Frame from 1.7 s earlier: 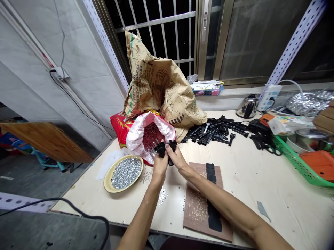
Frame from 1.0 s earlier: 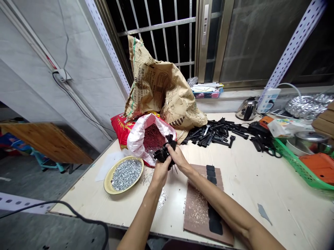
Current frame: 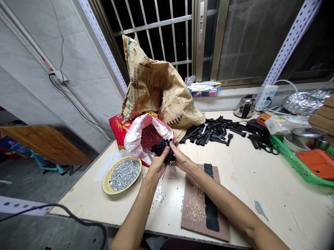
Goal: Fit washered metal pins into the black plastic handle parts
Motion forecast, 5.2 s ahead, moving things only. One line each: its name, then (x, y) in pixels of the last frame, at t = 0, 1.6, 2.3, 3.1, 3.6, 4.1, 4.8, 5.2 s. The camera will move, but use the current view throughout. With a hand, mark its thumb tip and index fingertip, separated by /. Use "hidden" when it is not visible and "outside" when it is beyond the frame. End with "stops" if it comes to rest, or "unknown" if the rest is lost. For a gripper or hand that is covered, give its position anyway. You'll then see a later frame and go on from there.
bunch of black plastic handles with pins: (164, 150) (207, 150) stops
black plastic handle with metal pin: hidden (204, 190) (192, 185) (207, 183) (216, 184) (221, 187) (234, 176) (235, 193)
left hand: (169, 147)/(169, 145) (188, 198)/(191, 182) (168, 188)/(169, 188) (177, 180)/(178, 177) (188, 177)/(189, 176) (197, 178)/(197, 180) (201, 185)/(195, 172) (201, 184)/(196, 172)
right hand: (170, 142)/(163, 146) (194, 174)/(194, 176) (182, 183)/(178, 181) (188, 181)/(186, 179) (198, 179)/(197, 179) (206, 182)/(203, 181) (221, 178)/(221, 180) (222, 183)/(221, 190)

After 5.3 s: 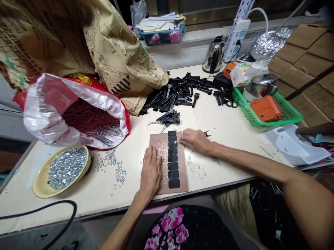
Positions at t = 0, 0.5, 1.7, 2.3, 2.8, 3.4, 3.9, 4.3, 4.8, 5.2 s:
black plastic handle with metal pin: (197, 138) (196, 155) (217, 151) stops
black plastic handle with metal pin: hidden hidden (169, 122) (162, 124) (156, 145) (165, 145) (170, 145) (167, 148) (182, 150) (188, 151)
left hand: (161, 159)/(156, 147) (161, 160)/(157, 148) (114, 171)/(116, 166) (119, 165)/(121, 166) (125, 157)/(128, 157) (135, 154)/(139, 152) (139, 152)/(143, 149) (144, 151)/(148, 150) (156, 150)/(158, 151) (160, 149)/(164, 151)
right hand: (181, 154)/(182, 159) (183, 165)/(185, 164) (157, 124)/(159, 124) (151, 130)/(150, 128) (142, 152)/(139, 151) (149, 150)/(147, 151) (153, 151)/(150, 151) (157, 150)/(154, 150) (167, 151)/(163, 151) (175, 150)/(170, 148)

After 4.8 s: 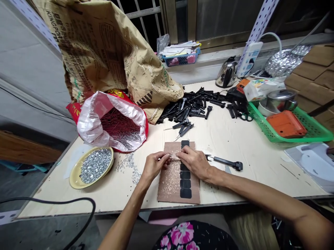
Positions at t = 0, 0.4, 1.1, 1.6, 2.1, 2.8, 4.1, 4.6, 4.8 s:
black plastic handle with metal pin: (195, 156) (199, 157) (209, 147) (210, 152) (208, 172) (205, 156) (221, 140) stops
black plastic handle with metal pin: hidden hidden hidden hidden hidden hidden (181, 130) (163, 155) (163, 161)
left hand: (171, 155)/(172, 157) (175, 154)/(178, 157) (177, 155)/(178, 148) (175, 154)/(176, 147) (173, 153)/(175, 147) (173, 154)/(175, 148) (132, 171)/(137, 168) (134, 165)/(135, 166) (135, 161)/(135, 161)
right hand: (181, 156)/(177, 157) (189, 157)/(184, 155) (196, 148)/(194, 148) (196, 158)/(195, 159) (197, 166)/(196, 170) (193, 162)/(192, 163) (168, 131)/(167, 130) (155, 156)/(150, 155) (151, 162)/(142, 160)

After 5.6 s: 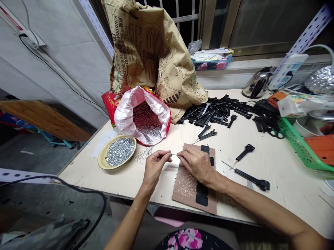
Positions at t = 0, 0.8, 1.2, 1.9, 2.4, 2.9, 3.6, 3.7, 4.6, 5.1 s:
black plastic handle with metal pin: (194, 158) (209, 160) (219, 159) (231, 154) (235, 162) (244, 165) (257, 170) (256, 163) (266, 168) (273, 171)
black plastic handle with metal pin: (208, 135) (208, 135) (208, 135) (208, 135) (208, 135) (208, 135) (208, 135) (208, 135) (211, 139) (221, 140)
left hand: (170, 155)/(170, 153) (186, 156)/(188, 151) (187, 152)/(185, 142) (195, 159)/(196, 152) (194, 158)/(195, 150) (193, 158)/(194, 150) (191, 158)/(192, 150) (192, 158)/(193, 151) (154, 170)/(160, 167) (158, 168)/(161, 170)
right hand: (180, 156)/(179, 156) (194, 154)/(191, 154) (205, 155)/(201, 154) (217, 152)/(215, 153) (218, 164)/(216, 168) unknown

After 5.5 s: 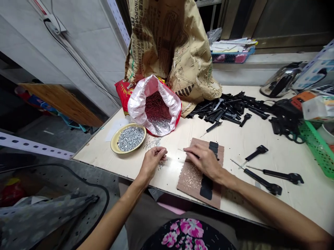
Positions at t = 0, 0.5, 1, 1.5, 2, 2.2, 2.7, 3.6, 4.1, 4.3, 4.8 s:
black plastic handle with metal pin: (199, 157) (197, 156) (198, 154) (202, 155) (219, 155) (233, 157) (233, 167) (229, 174) (263, 170) (263, 158) (263, 158)
black plastic handle with metal pin: (213, 126) (213, 126) (213, 126) (213, 126) (213, 126) (213, 126) (213, 126) (213, 126) (213, 126) (213, 126) (220, 128)
left hand: (167, 150)/(166, 151) (174, 146)/(174, 145) (176, 145)/(175, 145) (182, 146)/(181, 145) (193, 145)/(197, 143) (193, 146)/(195, 142) (201, 154)/(201, 147) (200, 153)/(201, 146) (198, 153)/(200, 146) (198, 156)/(201, 149) (166, 159)/(168, 157)
right hand: (189, 153)/(184, 149) (182, 153)/(176, 149) (185, 151)/(180, 148) (190, 150)/(188, 151) (210, 150)/(206, 149) (221, 152)/(219, 152) (225, 161)/(223, 164) (220, 173)/(220, 179) (242, 164)/(241, 165) (226, 139)/(223, 139) (211, 128)/(208, 127)

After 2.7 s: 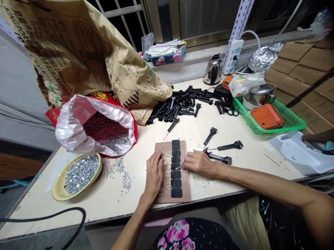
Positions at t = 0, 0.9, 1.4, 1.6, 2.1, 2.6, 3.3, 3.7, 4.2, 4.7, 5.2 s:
black plastic handle with metal pin: (197, 158) (195, 166) (217, 150) (213, 141) stops
black plastic handle with metal pin: (173, 125) (173, 125) (173, 125) (173, 125) (178, 126) (156, 162) (167, 163) (187, 151) (199, 160) (199, 156) (200, 168)
left hand: (162, 161)/(163, 152) (160, 160)/(162, 153) (159, 161)/(160, 153) (159, 164)/(161, 156) (128, 183)/(132, 178) (125, 173)/(130, 171) (135, 168)/(137, 165) (148, 166)/(147, 156) (163, 165)/(159, 154) stops
right hand: (185, 158)/(186, 161) (182, 172)/(185, 176) (197, 155)/(198, 155) (180, 137)/(179, 137) (169, 130)/(168, 129) (143, 166)/(142, 165) (147, 166)/(148, 167) (176, 151)/(175, 151) (188, 161)/(188, 163) (187, 156)/(188, 161) (186, 173)/(188, 177)

